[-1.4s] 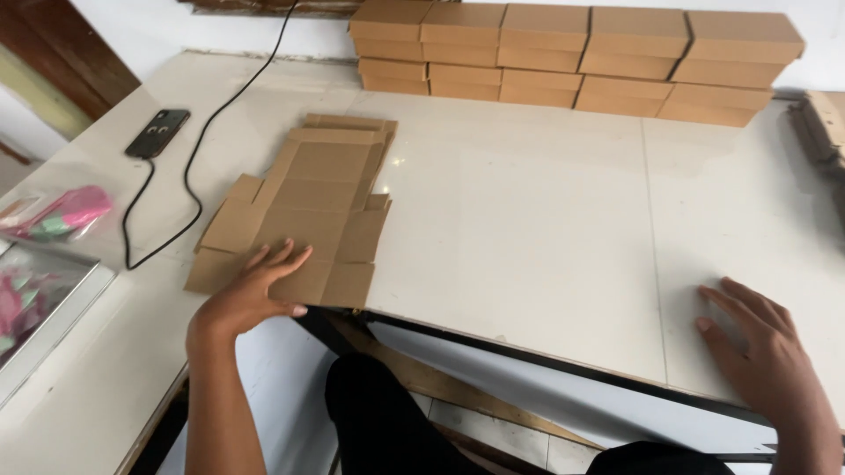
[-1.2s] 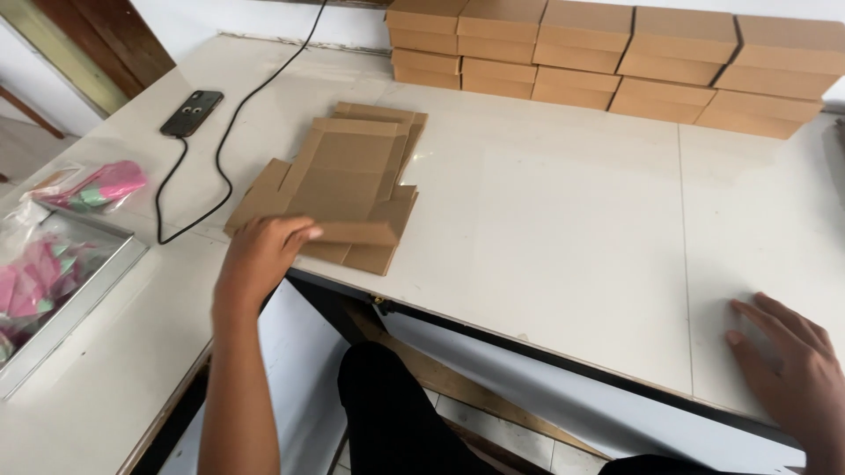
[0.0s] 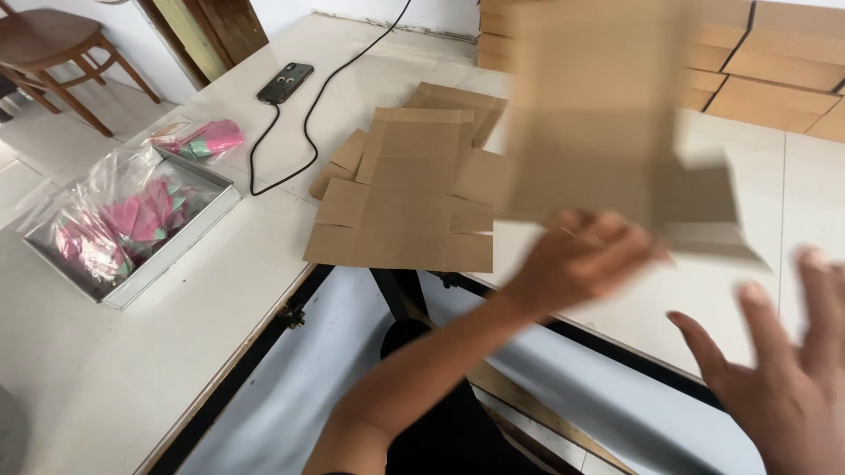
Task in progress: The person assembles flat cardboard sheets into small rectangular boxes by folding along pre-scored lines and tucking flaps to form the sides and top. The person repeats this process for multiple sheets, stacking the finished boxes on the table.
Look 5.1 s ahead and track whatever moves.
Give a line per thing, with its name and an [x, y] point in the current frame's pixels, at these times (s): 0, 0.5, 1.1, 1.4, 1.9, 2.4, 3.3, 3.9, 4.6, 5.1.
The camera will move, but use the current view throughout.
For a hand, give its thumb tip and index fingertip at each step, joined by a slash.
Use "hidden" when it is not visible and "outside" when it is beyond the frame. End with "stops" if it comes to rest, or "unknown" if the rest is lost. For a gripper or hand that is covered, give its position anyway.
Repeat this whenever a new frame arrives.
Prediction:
flat brown cardboard box blank: [594, 139] [713, 299] [700, 290] [709, 285] [701, 284] [689, 294] [702, 262] [699, 265] stops
left hand: [644, 250]/[650, 248] [655, 327]/[636, 300] [627, 305]/[638, 260] [690, 344]/[699, 283] [719, 374]/[726, 304] [615, 374]/[655, 282] [698, 287]/[707, 243] [711, 267]/[713, 235] [681, 254]/[690, 220] [648, 285]/[644, 228]
right hand: [687, 317]/[759, 280] [809, 388]/[802, 372] [735, 384]/[773, 326] [673, 372]/[705, 302] [682, 348]/[724, 297] [690, 409]/[748, 323] [696, 289]/[705, 249] [702, 276]/[716, 240] [717, 284]/[732, 245] [758, 307]/[781, 276]

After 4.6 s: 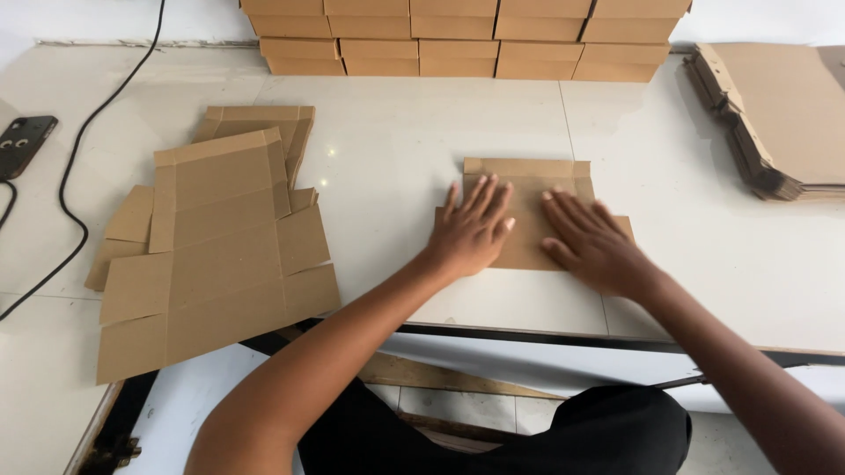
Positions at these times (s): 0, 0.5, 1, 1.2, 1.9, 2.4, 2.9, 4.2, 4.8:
flat brown cardboard box blank: [529, 220] [528, 222] [539, 207] [531, 218] [529, 223] [537, 229] [529, 231] [530, 225] [523, 248]
left hand: [509, 220]/[508, 185] [492, 259]/[474, 204] [491, 266]/[497, 219] [487, 280]/[500, 222] [566, 363]/[563, 304] [536, 164]/[529, 125] [508, 154]/[487, 127] [502, 148]/[499, 145] [510, 212]/[515, 188]
right hand: [542, 238]/[545, 197] [578, 247]/[587, 213] [603, 249]/[605, 252] [575, 296]/[585, 248] [545, 151]/[555, 110] [529, 152]/[530, 138] [530, 156]/[543, 133] [565, 143]/[559, 143] [555, 226]/[548, 227]

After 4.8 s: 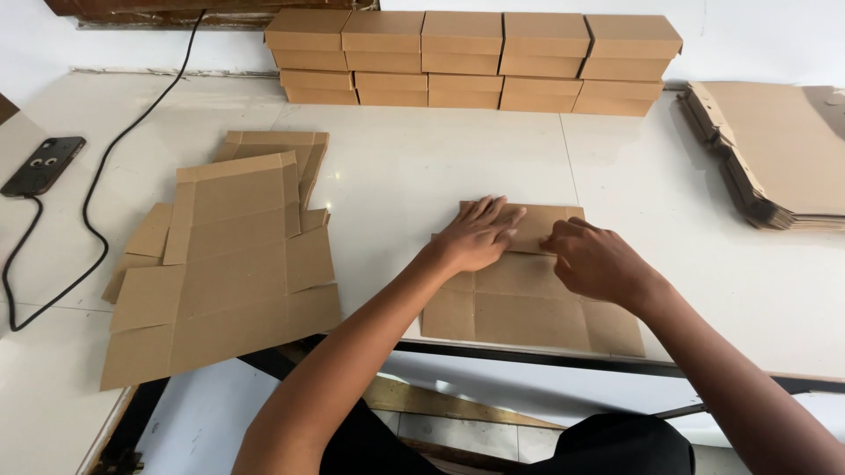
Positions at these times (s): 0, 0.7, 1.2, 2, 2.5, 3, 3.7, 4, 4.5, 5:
flat brown cardboard box blank: [528, 270] [525, 269] [526, 268] [533, 267] [516, 255] [526, 250] stops
left hand: [516, 236]/[520, 213] [487, 225]/[483, 196] [485, 227]/[479, 197] [514, 251]/[480, 206] [500, 189]/[502, 178] [455, 269]/[430, 274] [479, 343]/[501, 325] [490, 351]/[496, 340] [489, 351]/[493, 348] [483, 338]/[450, 289]
right hand: [559, 250]/[552, 250] [515, 225]/[518, 195] [542, 228]/[549, 197] [582, 272]/[598, 218] [571, 313]/[552, 275] [576, 311]/[566, 265] [579, 312]/[573, 274] [484, 382]/[491, 311] [482, 382]/[488, 302] [500, 369]/[496, 309]

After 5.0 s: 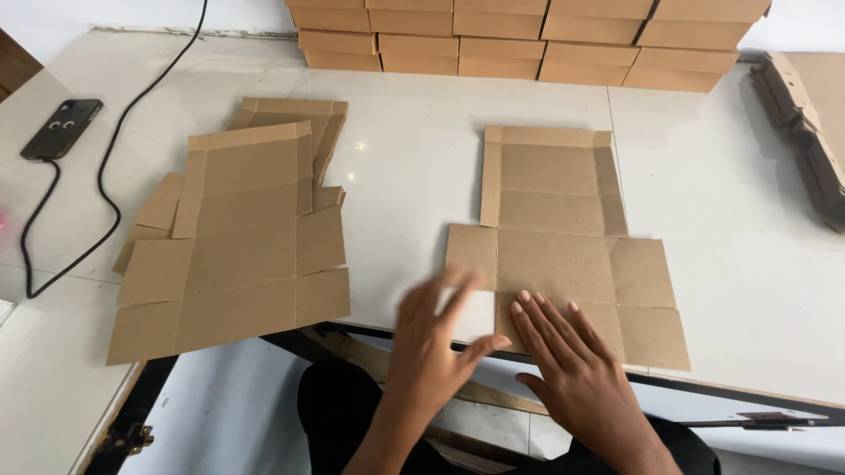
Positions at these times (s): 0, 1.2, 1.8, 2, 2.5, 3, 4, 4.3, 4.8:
flat brown cardboard box blank: [552, 243] [553, 241] [561, 244] [561, 243] [561, 243] [559, 243] [569, 240] stops
left hand: [499, 339]/[466, 281] [528, 341]/[522, 288] [529, 340]/[519, 292] [524, 277]/[476, 218] [537, 266]/[508, 224] [539, 271]/[515, 234] [509, 173]/[485, 163] [512, 182]/[512, 180] [523, 212]/[510, 202]
right hand: [516, 370]/[516, 308] [508, 290]/[497, 240] [513, 246]/[508, 216] [519, 245]/[512, 212] [526, 228]/[514, 201] [501, 220]/[503, 190] [515, 194]/[531, 150] [532, 173]/[530, 146] [508, 157]/[511, 137]

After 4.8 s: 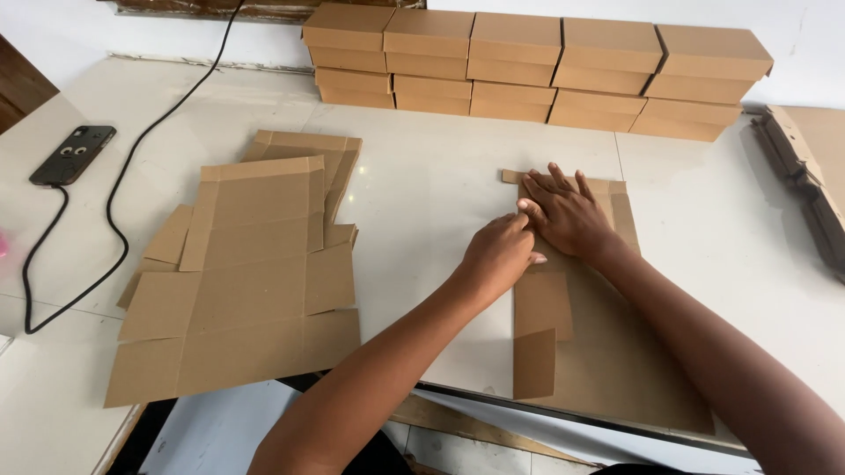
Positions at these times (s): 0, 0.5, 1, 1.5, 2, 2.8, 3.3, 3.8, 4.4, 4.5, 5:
left hand: [535, 258]/[521, 247] [537, 261]/[524, 245] [515, 191]/[500, 169] [507, 189]/[508, 177] [510, 181]/[502, 161] [529, 210]/[516, 176] [530, 228]/[514, 170] [530, 226]/[513, 166] [548, 211]/[553, 185] [551, 211]/[555, 186] [599, 216]/[601, 190]
right hand: [521, 204]/[524, 183] [528, 204]/[523, 187] [540, 205]/[537, 180] [548, 211]/[539, 179] [543, 212]/[539, 178] [522, 214]/[514, 194] [521, 206]/[521, 187] [511, 196]/[511, 181] [606, 217]/[623, 180] [609, 212]/[622, 173] [600, 204]/[598, 186]

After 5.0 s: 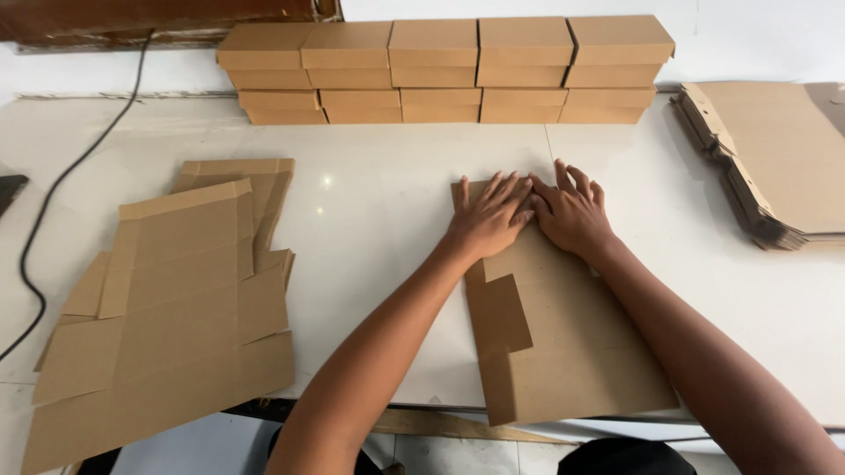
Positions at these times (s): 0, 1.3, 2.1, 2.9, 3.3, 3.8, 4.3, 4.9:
left hand: [530, 210]/[531, 184] [525, 208]/[530, 179] [543, 218]/[534, 185] [559, 230]/[553, 197] [562, 241]/[550, 197] [554, 240]/[547, 199] [551, 239]/[566, 221] [568, 290]/[577, 244]
right hand: [533, 197]/[531, 179] [542, 211]/[535, 194] [552, 241]/[543, 217] [557, 264]/[553, 238] [553, 269]/[552, 245] [593, 339]/[598, 289] [592, 317]/[579, 309] [547, 325]/[564, 285]

